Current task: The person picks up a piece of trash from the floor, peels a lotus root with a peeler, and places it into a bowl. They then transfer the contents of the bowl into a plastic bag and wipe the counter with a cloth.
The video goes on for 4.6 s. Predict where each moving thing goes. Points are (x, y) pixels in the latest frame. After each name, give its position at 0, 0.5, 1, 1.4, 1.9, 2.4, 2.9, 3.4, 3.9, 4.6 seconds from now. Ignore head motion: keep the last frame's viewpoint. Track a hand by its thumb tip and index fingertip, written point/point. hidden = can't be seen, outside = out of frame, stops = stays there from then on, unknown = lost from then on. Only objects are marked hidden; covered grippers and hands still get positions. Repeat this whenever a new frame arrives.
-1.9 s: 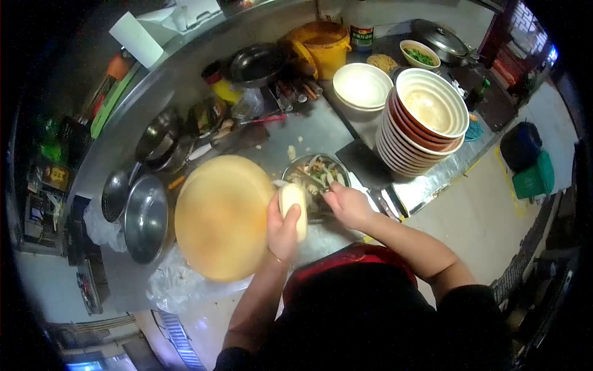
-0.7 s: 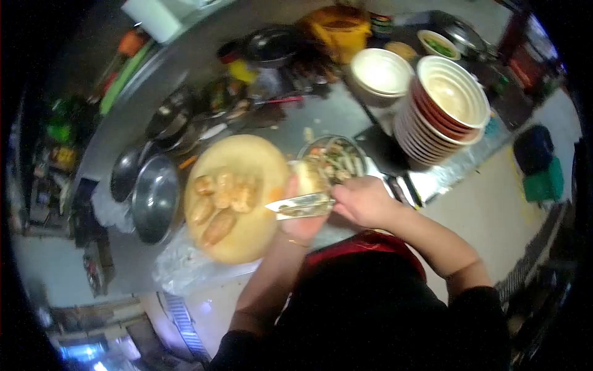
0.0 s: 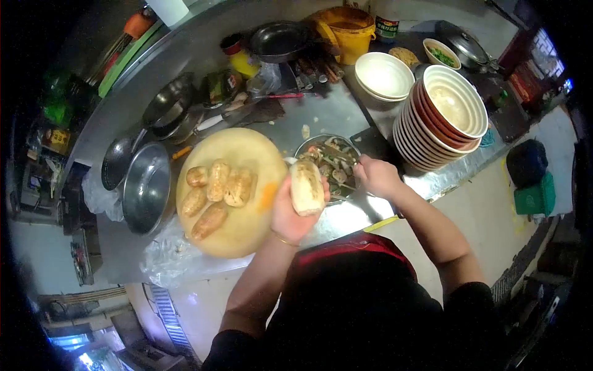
pale peeled lotus root: (307, 187) (304, 190) (309, 191) (302, 193) (302, 197) (302, 199) (300, 199) (301, 195) (284, 214) (152, 211)
peeler with orange handle: (337, 154) (346, 154) (342, 160) (315, 177) (306, 189) (333, 162) (330, 164) (329, 164) (334, 166) (221, 197)
left hand: (290, 173)/(312, 167) (291, 172)/(317, 170) (297, 177)/(322, 175) (295, 180)/(318, 179) (291, 182)/(315, 181) (292, 184)/(317, 180) (295, 185)/(321, 179) (300, 179)/(326, 171) (266, 212)/(282, 198) (123, 216)/(130, 206)
right hand: (357, 167)/(364, 169) (361, 163)/(368, 161) (355, 163)/(362, 163) (337, 184)/(342, 177) (330, 196)/(337, 188) (344, 176)/(351, 175) (345, 180)/(353, 177) (346, 178)/(354, 173) (347, 180)/(341, 187) (236, 221)/(236, 217)

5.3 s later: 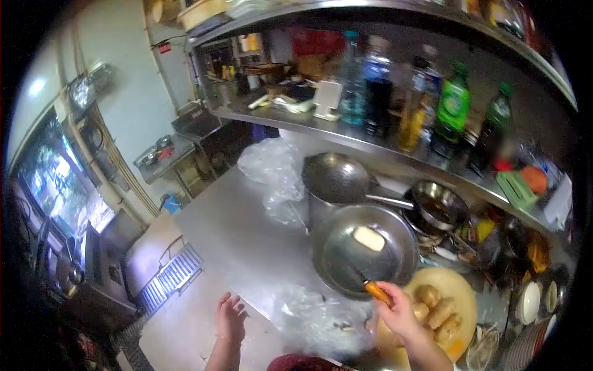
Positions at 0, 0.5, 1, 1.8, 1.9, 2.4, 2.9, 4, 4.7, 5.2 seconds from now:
peeler with orange handle: (369, 286) (228, 62) (203, 75) hidden hidden hidden hidden hidden hidden hidden
peeler with orange handle: hidden hidden hidden hidden hidden (430, 260) (433, 262) outside outside outside
small steel bowl: (484, 349) (484, 349) (484, 349) (484, 349) (484, 349) (484, 349) (484, 349) (484, 349) (482, 346) (495, 343)
left hand: (229, 301)/(229, 294) (167, 246)/(174, 243) (166, 245)/(170, 245) (189, 243)/(193, 243) (192, 235)/(194, 237) (245, 270)/(251, 268) (262, 308)/(258, 301) (344, 348)/(351, 341) outside/(352, 364) (284, 308)/(272, 296)
right hand: (376, 302)/(378, 286) (232, 70)/(239, 64) (205, 74)/(208, 69) (246, 220)/(241, 213) (273, 259)/(269, 251) (435, 266)/(439, 261) (416, 255)/(415, 255) outside (475, 363)/(472, 364) (483, 368)/(485, 364)

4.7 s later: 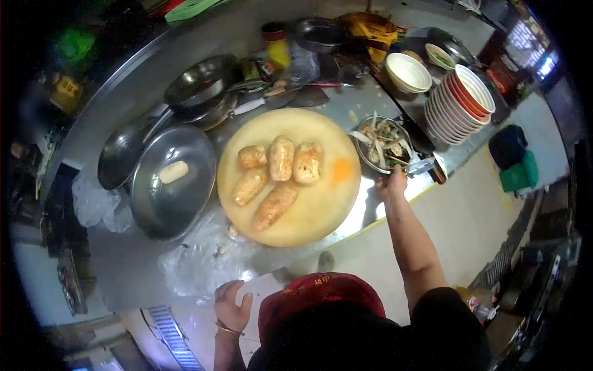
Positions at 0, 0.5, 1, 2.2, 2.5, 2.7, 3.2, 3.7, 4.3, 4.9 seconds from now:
peeler with orange handle: (415, 169) (436, 157) (250, 217) (119, 275) (112, 238) (124, 233) (118, 270) (239, 202) (424, 149) (280, 148)
small steel bowl: (383, 145) (392, 133) (215, 223) (130, 252) (132, 225) (142, 234) (134, 248) (228, 169) (379, 131) (300, 86)
clear plastic bag: (206, 260) (206, 260) (205, 263) (143, 267) (138, 268) (136, 261) stops
pile of vegetable scraps: (383, 143) (391, 133) (219, 216) (137, 265) stops
left hand: (247, 295)/(240, 282) (160, 291)/(150, 291) (174, 277)/(169, 262) (107, 271)/(98, 255) (97, 270)/(90, 262) (103, 275)/(98, 271) (131, 278)/(129, 274) (130, 275)/(127, 272) (219, 258)/(216, 251) (300, 166)/(294, 152)
right hand: (395, 164)/(393, 167) (408, 164)/(406, 159) (229, 241)/(239, 227) (117, 259)/(102, 257) (116, 245)/(108, 234) (128, 250)/(123, 235) (118, 260)/(104, 250) (216, 216)/(226, 204) (397, 155)/(398, 155) (326, 146)/(330, 122)

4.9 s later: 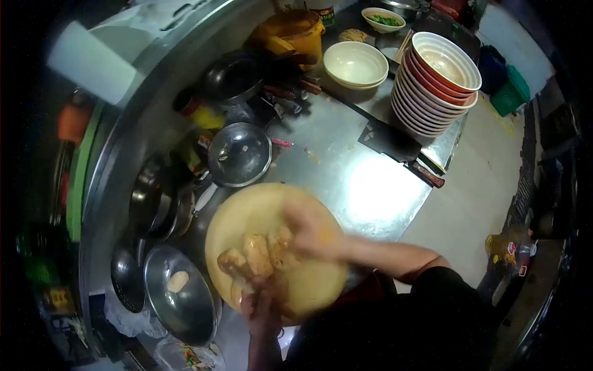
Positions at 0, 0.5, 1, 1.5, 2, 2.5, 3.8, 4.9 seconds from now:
peeler with orange handle: (242, 281) (221, 287) (224, 289) (224, 304) (236, 329) (233, 345) outside outside
red plastic strip: (282, 144) (282, 144) (283, 146) (282, 163) (325, 202) (365, 198) (172, 347) (172, 347)
left hand: (268, 291)/(258, 273) (236, 292)/(239, 290) (236, 296)/(238, 289) (240, 307)/(235, 298) (249, 331)/(242, 320) (247, 348)/(238, 336) outside outside
right hand: (290, 239)/(284, 205) (314, 134)/(328, 107) (310, 167)/(302, 148) (302, 192)/(290, 185) (346, 224)/(346, 218) (366, 224)/(376, 226) (187, 370)/(180, 368) outside

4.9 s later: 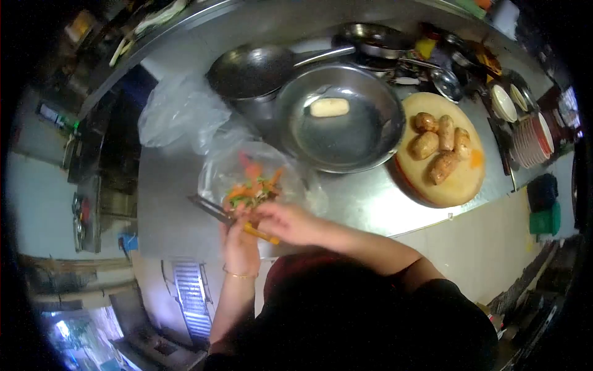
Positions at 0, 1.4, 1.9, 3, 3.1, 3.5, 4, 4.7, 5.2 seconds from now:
tan lotus root: (424, 145) (369, 157) (221, 168) (239, 229) (235, 230) (215, 231) (212, 239) (223, 218) (223, 220)
peeler with orange handle: (225, 216) (449, 165) (267, 168) (227, 212) (231, 209) (262, 207) (268, 209) (226, 188) (228, 237)
clear plastic bag: (259, 184) (259, 184) (252, 190) (255, 196) stops
left hand: (241, 221)/(232, 203) (386, 158)/(362, 131) (219, 160)/(215, 157) (238, 234)/(235, 207) (235, 236)/(232, 210) (208, 237)/(213, 212) (198, 238)/(214, 216) (201, 215)/(221, 201) (199, 215)/(220, 204)
right hand: (260, 229)/(256, 215) (455, 182)/(448, 180) (275, 195)/(274, 188) (248, 229)/(250, 216) (251, 228)/(257, 220) (273, 227)/(281, 223) (283, 223)/(291, 221) (244, 210)/(251, 205) (256, 238)/(258, 230)

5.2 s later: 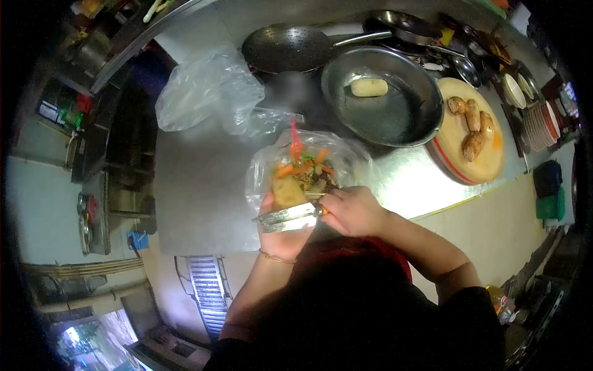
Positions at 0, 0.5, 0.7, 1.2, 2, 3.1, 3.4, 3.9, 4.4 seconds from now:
tan lotus root: (290, 198) (299, 207) (285, 205) (286, 216) (295, 214) (292, 223) (291, 210) (283, 207) (289, 189)
peeler with orange handle: (295, 217) (299, 203) (330, 166) (327, 168) (300, 190) (307, 198) (304, 180) (303, 185) (297, 211)
left hand: (267, 191)/(290, 177) (278, 194)/(300, 187) (262, 197)/(287, 186) (264, 202)/(290, 194) (273, 202)/(301, 194) (276, 215)/(302, 208) (273, 201)/(296, 193) (265, 202)/(278, 184) (265, 181)/(287, 169)
right hand: (329, 215)/(330, 205) (324, 208)/(329, 199) (351, 179)/(357, 177) (347, 178)/(355, 173) (325, 202)/(330, 194) (333, 203)/(339, 194) (328, 195)/(335, 189) (323, 200)/(330, 195) (331, 218)/(330, 203)

